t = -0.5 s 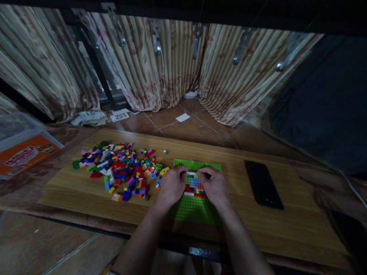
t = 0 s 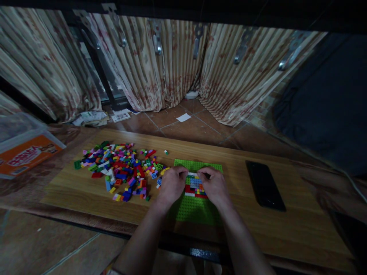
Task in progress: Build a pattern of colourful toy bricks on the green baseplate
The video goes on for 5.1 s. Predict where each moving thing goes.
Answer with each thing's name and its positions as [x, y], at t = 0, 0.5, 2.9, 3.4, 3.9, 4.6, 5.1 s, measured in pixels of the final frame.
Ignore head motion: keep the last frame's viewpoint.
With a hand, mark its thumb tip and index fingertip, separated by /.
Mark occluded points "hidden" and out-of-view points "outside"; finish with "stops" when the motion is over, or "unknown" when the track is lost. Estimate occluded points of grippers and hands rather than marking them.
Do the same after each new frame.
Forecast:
long red brick: hidden hidden hidden [153, 173] [194, 175] [189, 175] [192, 176]
left hand: [186, 172]/[191, 174] [185, 173]/[190, 174] [131, 181]/[143, 177] [143, 178]/[149, 172] [174, 179]/[177, 173] [184, 182]/[186, 174] [186, 183]/[186, 176]
right hand: [200, 173]/[196, 175] [200, 173]/[196, 176] [139, 172]/[143, 172] [153, 177]/[154, 176] [198, 176]/[190, 175] [193, 177]/[188, 176] [203, 171]/[201, 169]

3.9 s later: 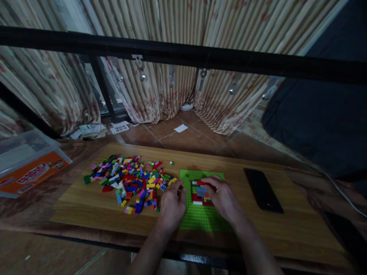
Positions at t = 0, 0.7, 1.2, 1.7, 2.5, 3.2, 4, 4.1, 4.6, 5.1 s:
green brick: [156, 175] [156, 175] [156, 175] [156, 175] [156, 175] [156, 175] [184, 174] [188, 174] [210, 174] [211, 184]
left hand: [184, 189]/[185, 182] [192, 191]/[193, 184] [194, 192]/[193, 185] [194, 192]/[194, 186] [192, 190]/[191, 181] [131, 174]/[130, 170] [113, 178]/[115, 171] [114, 178]/[116, 172] [166, 183]/[167, 180] [195, 193]/[198, 186]
right hand: [205, 184]/[198, 184] [200, 186]/[195, 185] [208, 179]/[206, 178] [201, 181]/[201, 182] [207, 178]/[206, 179] [176, 183]/[172, 180] [152, 175]/[151, 172] [151, 174]/[150, 172] [211, 172]/[210, 168] [217, 187]/[210, 180]

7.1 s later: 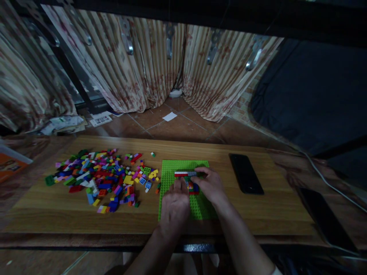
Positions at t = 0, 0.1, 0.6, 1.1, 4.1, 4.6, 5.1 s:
dark green square brick: [83, 152] [83, 152] [83, 152] [83, 152] hidden [80, 157] [79, 174]
left hand: [181, 191]/[183, 180] [181, 192]/[183, 183] [184, 190]/[183, 180] [176, 183]/[179, 179] [38, 173]/[57, 158] [74, 163]/[89, 156] [74, 187]/[94, 166]
right hand: [193, 177]/[194, 171] [193, 177]/[192, 171] [194, 174]/[193, 171] [213, 159]/[211, 160] unknown

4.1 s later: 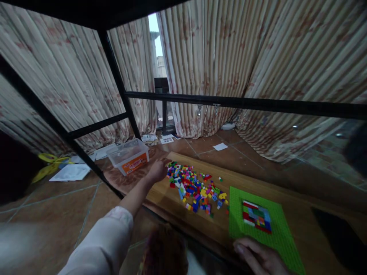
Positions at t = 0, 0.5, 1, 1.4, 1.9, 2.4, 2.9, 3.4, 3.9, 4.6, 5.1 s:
dark green square brick: hidden [174, 163] [200, 174] [255, 213] [236, 198] [223, 187] [218, 193] [214, 199] [213, 198] stops
small orange-red brick: hidden hidden hidden hidden hidden hidden hidden hidden hidden [258, 202] [274, 204]
left hand: [166, 168]/[172, 162] [171, 167]/[178, 165] [198, 182]/[203, 173] [259, 221]/[263, 220] [235, 196]/[234, 198] [221, 187]/[223, 185] [215, 190]/[222, 194] [211, 194]/[215, 197] [224, 191]/[226, 193] [250, 211]/[255, 205] [249, 212]/[252, 207]

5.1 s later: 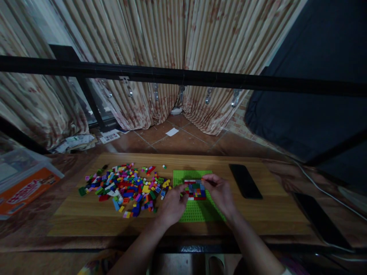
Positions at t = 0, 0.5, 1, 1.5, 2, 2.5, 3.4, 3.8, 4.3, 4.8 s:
small orange-red brick: [202, 180] [189, 189] [192, 193] [192, 194] [192, 194] [196, 195] hidden hidden hidden hidden
small yellow brick: hidden hidden hidden hidden hidden [168, 184] hidden hidden [175, 182] [190, 189]
left hand: [187, 194]/[190, 187] [190, 198]/[194, 189] [191, 197]/[195, 187] [192, 198]/[195, 187] [190, 197]/[194, 187] [159, 186]/[164, 188] [165, 187]/[171, 186] [167, 189]/[170, 186] [176, 186]/[180, 180] [190, 191]/[192, 180]
right hand: [202, 180]/[201, 179] [192, 186]/[187, 187] [196, 183]/[194, 181] [194, 182]/[196, 179] [193, 182]/[195, 180] [204, 177]/[202, 175] [198, 188]/[195, 186] [197, 188]/[194, 188] [195, 189]/[192, 188] [192, 191]/[188, 189]

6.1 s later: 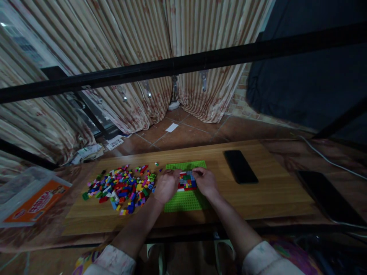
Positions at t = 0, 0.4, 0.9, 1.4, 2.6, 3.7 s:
left hand: [177, 178]/[181, 174] [177, 176]/[180, 174] [178, 178]/[182, 177] [178, 181]/[183, 177] [136, 172]/[141, 169] [175, 187]/[180, 179]
right hand: [194, 172]/[191, 171] [192, 175]/[190, 171] [193, 175]/[191, 170] [193, 176]/[191, 170] [159, 189]/[156, 185] [182, 177]/[182, 177]

